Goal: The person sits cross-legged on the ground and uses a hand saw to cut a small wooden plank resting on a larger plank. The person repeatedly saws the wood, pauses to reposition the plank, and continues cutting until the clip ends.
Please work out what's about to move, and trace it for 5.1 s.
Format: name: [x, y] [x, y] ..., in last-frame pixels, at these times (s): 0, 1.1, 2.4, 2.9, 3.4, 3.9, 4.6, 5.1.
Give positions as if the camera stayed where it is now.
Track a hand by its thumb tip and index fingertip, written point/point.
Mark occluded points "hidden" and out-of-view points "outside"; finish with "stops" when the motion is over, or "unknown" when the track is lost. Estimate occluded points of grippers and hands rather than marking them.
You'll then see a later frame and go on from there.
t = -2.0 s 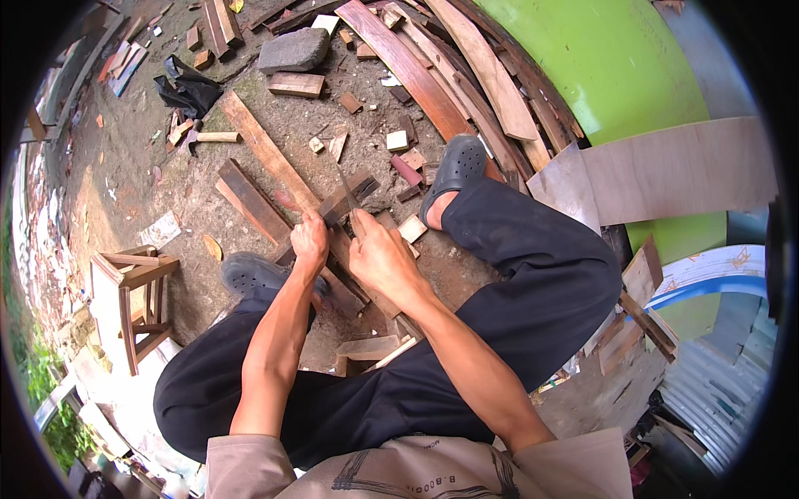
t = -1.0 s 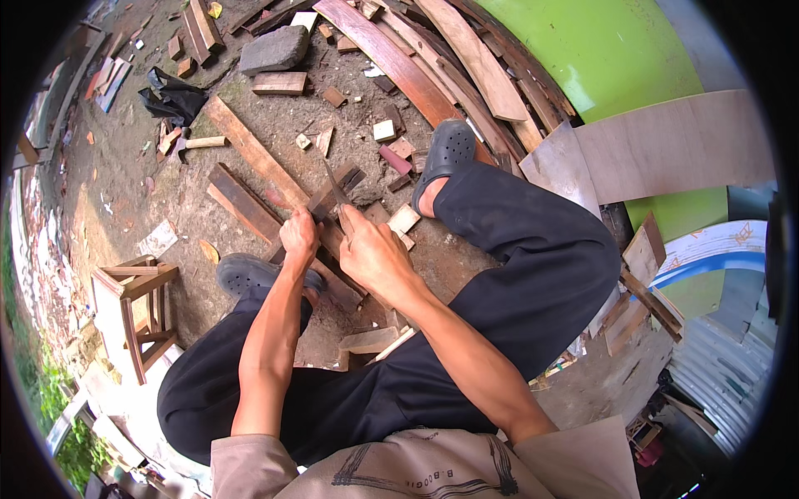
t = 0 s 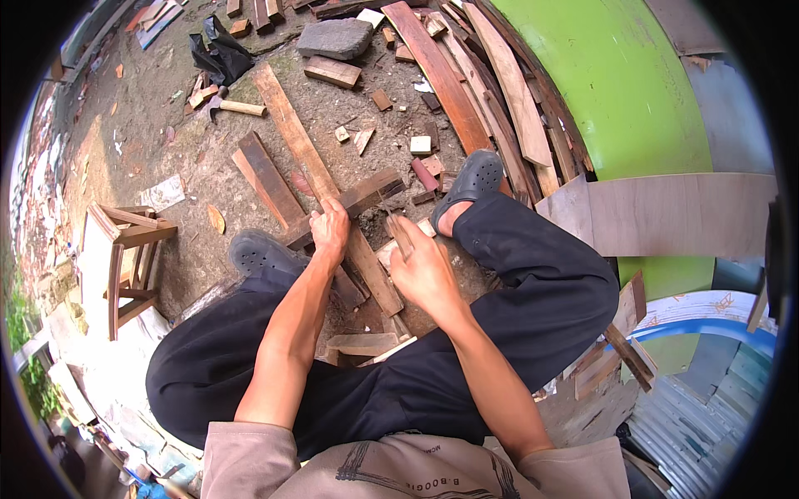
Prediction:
hand saw with wooden handle: [392, 222] [390, 217] [395, 241] [389, 207] [386, 215] [407, 254] [392, 229] [501, 241]
left hand: [332, 215]/[325, 201] [348, 220]/[327, 200] [332, 225]/[317, 208] [338, 219]/[323, 206] [329, 213]/[321, 206] [331, 216]/[321, 208] [336, 215]/[323, 202] [381, 197]/[349, 177]
right hand: [394, 252]/[398, 217] [395, 251]/[400, 219] [398, 285]/[401, 249] [387, 257]/[392, 226] [397, 263]/[399, 227] [413, 298]/[415, 254] [406, 271]/[410, 235] [513, 291]/[520, 249]

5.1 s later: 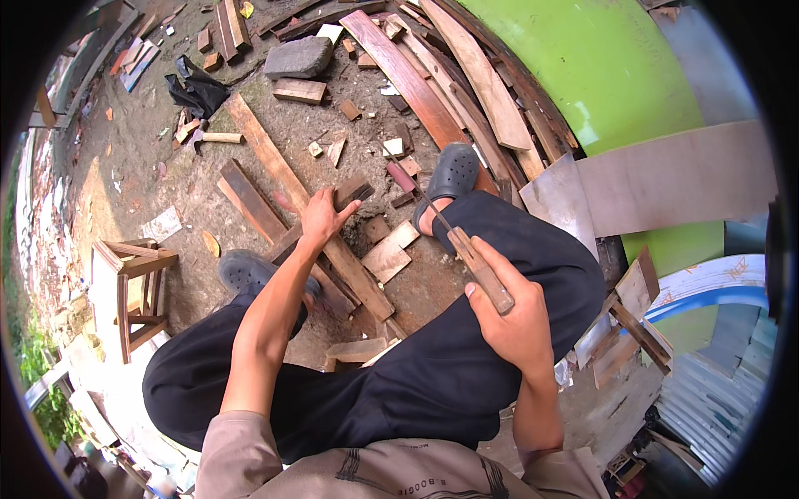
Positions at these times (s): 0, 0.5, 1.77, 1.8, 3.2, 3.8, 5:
hand saw with wooden handle: [454, 235] [456, 210] [433, 225] [433, 226] [432, 221] [422, 225] [419, 221]
long dark brown wooden plank: [285, 243] [299, 232] [281, 251] [281, 251] [282, 247] [292, 258] [279, 295]
left hand: [360, 205]/[329, 189] [376, 185]/[348, 190] [350, 217]/[344, 189] [349, 214]/[344, 188] [356, 207]/[336, 190] [353, 223]/[318, 205] [322, 272]/[302, 264]
right hand: [473, 286]/[478, 240] [472, 256]/[478, 219] [449, 261]/[454, 232] [449, 261]/[455, 232] [449, 255]/[457, 225] [440, 256]/[448, 226] [435, 253]/[444, 224]

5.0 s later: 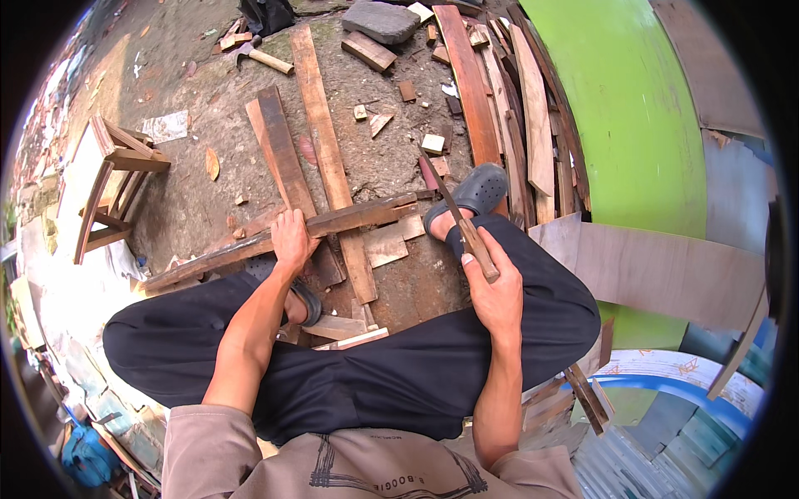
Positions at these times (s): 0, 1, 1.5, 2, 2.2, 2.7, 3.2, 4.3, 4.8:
hand saw with wooden handle: [461, 221] [450, 236] [429, 241] [411, 247] [410, 248] [406, 230] [407, 228] [394, 217] [388, 188]
long dark brown wooden plank: [265, 242] [262, 222] [257, 213] [268, 207] [267, 209] [274, 199] stops
left hand: [317, 234]/[301, 218] [332, 219]/[310, 182] [337, 188]/[331, 166] [341, 190]/[332, 167] [339, 188]/[330, 165] [344, 188]/[328, 162] [345, 196]/[341, 160] [335, 198]/[338, 158] [335, 198]/[340, 155]
right hand: [468, 256]/[480, 233] [458, 276]/[469, 248] [440, 290]/[449, 260] [417, 298]/[430, 266] [410, 294]/[423, 263] [410, 276]/[421, 243] [412, 271]/[423, 237] [397, 249]/[408, 220] [386, 228]/[395, 201]

